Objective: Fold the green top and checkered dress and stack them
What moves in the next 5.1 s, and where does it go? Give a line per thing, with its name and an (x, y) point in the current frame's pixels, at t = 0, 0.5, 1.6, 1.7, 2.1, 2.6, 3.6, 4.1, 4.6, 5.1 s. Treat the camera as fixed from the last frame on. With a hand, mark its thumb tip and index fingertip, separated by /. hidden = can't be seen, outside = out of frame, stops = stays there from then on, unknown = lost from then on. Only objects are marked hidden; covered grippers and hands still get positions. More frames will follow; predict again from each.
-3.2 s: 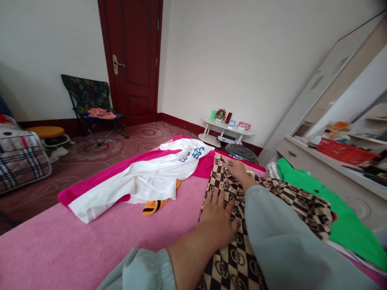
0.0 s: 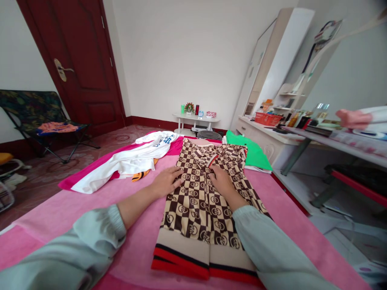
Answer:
brown checkered and red top: (206, 197) (204, 190) (211, 187) (212, 186) (209, 182) (210, 179) (213, 187) (208, 187) (204, 199) (204, 193)
left hand: (183, 179)/(185, 172) (187, 150)/(186, 148) (180, 147)/(180, 145) (181, 149)/(179, 146) (170, 181)/(180, 182) (172, 182)/(186, 185) (202, 167)/(203, 160) (197, 157)/(195, 148) (196, 163)/(199, 152) (196, 161)/(200, 161)
right hand: (211, 174)/(208, 167) (210, 171)/(206, 166) (183, 189)/(182, 192) (188, 184)/(187, 186) (198, 177)/(194, 177) (185, 193)/(182, 191) (239, 152)/(251, 147) (220, 136)/(221, 135) (258, 230)/(258, 218) (248, 220)/(261, 230)

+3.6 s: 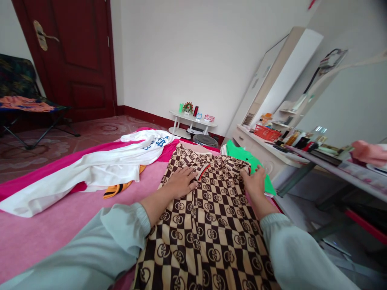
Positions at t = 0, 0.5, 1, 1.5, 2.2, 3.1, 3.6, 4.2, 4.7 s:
brown checkered and red top: (209, 209) (204, 213) (198, 230) (199, 223) (189, 206) (193, 201) (190, 201) (192, 205) (190, 215)
left hand: (199, 184)/(200, 173) (195, 171)/(193, 159) (192, 177)/(197, 164) (192, 174)/(196, 174) (183, 165)/(185, 165) (188, 167)/(188, 155) (186, 170)/(190, 163) (186, 169)/(187, 164) (184, 171)/(189, 166)
right hand: (242, 170)/(256, 166) (226, 151)/(226, 148) outside/(267, 268) (261, 283)/outside (211, 178)/(212, 182) (210, 154)/(212, 151) (190, 157)/(189, 156) (188, 163)/(188, 156) (209, 201)/(205, 200)

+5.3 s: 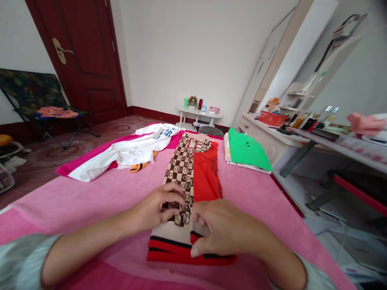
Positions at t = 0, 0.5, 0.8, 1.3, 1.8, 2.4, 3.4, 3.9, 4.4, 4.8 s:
brown checkered and red top: (193, 185) (193, 187) (196, 186) (195, 180) (194, 182) (193, 180) (188, 183) (189, 182) (197, 164) (198, 166)
left hand: (178, 210)/(187, 206) (176, 232)/(183, 230) (186, 196)/(192, 195) (219, 219)/(228, 209) (212, 240)/(229, 217) (191, 174)/(194, 165) (163, 204)/(174, 205) (173, 207)/(173, 223) (185, 156)/(185, 147) (196, 155)/(197, 149)
right hand: (193, 251)/(196, 226) (203, 244)/(196, 249) (186, 256)/(176, 256) (229, 175)/(226, 176) (219, 170)/(220, 174) (189, 199)/(188, 195) (221, 223)/(207, 213) (218, 223)/(219, 236) (209, 157)/(210, 151) (212, 158)/(210, 153)

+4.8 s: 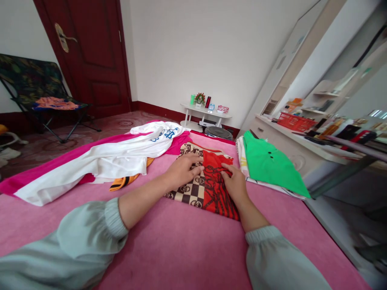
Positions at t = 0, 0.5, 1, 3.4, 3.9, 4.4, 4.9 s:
brown checkered and red top: (204, 182) (206, 180) (206, 179) (200, 167) (185, 144) (207, 186) (203, 195)
left hand: (203, 168)/(205, 160) (208, 173)/(202, 156) (206, 178)/(203, 158) (187, 195)/(189, 191) (161, 152)/(151, 156) (224, 231)/(226, 221) (165, 171)/(166, 175)
right hand: (224, 171)/(221, 164) (226, 174)/(225, 158) (229, 174)/(230, 164) (199, 150)/(201, 150) (201, 123)/(200, 123) (242, 176)/(245, 171) (218, 208)/(212, 202)

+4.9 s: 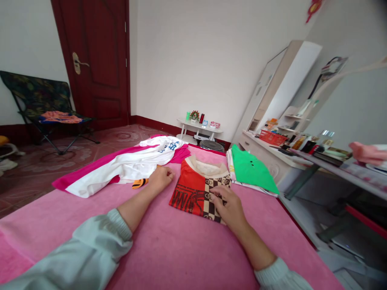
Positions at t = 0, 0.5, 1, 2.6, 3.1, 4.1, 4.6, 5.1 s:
brown checkered and red top: (203, 189) (205, 190) (205, 191) (208, 191) (218, 188) (214, 197) (224, 198) (268, 141)
left hand: (173, 175)/(173, 178) (186, 165)/(183, 169) (193, 159)/(192, 161) (191, 192)/(187, 177) (220, 198)/(226, 186) (224, 178)/(224, 176) (198, 160)/(201, 164) (203, 163)/(205, 168)
right hand: (213, 197)/(209, 193) (191, 211)/(188, 213) (189, 212)/(187, 214) (226, 198)/(224, 189) (223, 185)/(218, 183) (218, 197)/(219, 177) (230, 190)/(221, 177) (275, 128)/(267, 124)

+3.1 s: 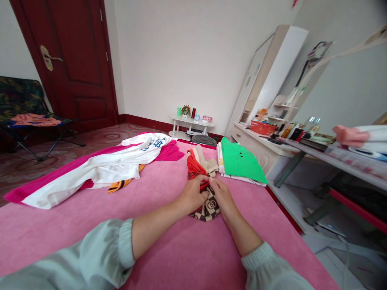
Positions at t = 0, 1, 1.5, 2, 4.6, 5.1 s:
brown checkered and red top: (203, 184) (201, 192) (204, 190) (253, 130) (244, 161) (234, 155)
left hand: (205, 194)/(211, 180) (210, 172)/(212, 170) (183, 156)/(188, 160) (188, 158)/(192, 163) (191, 166)/(194, 164) (191, 167)/(194, 164)
right hand: (208, 180)/(204, 178) (205, 192)/(205, 171) (214, 185)/(206, 172) (259, 116)/(252, 113) (266, 163)/(266, 163) (234, 165)/(236, 158)

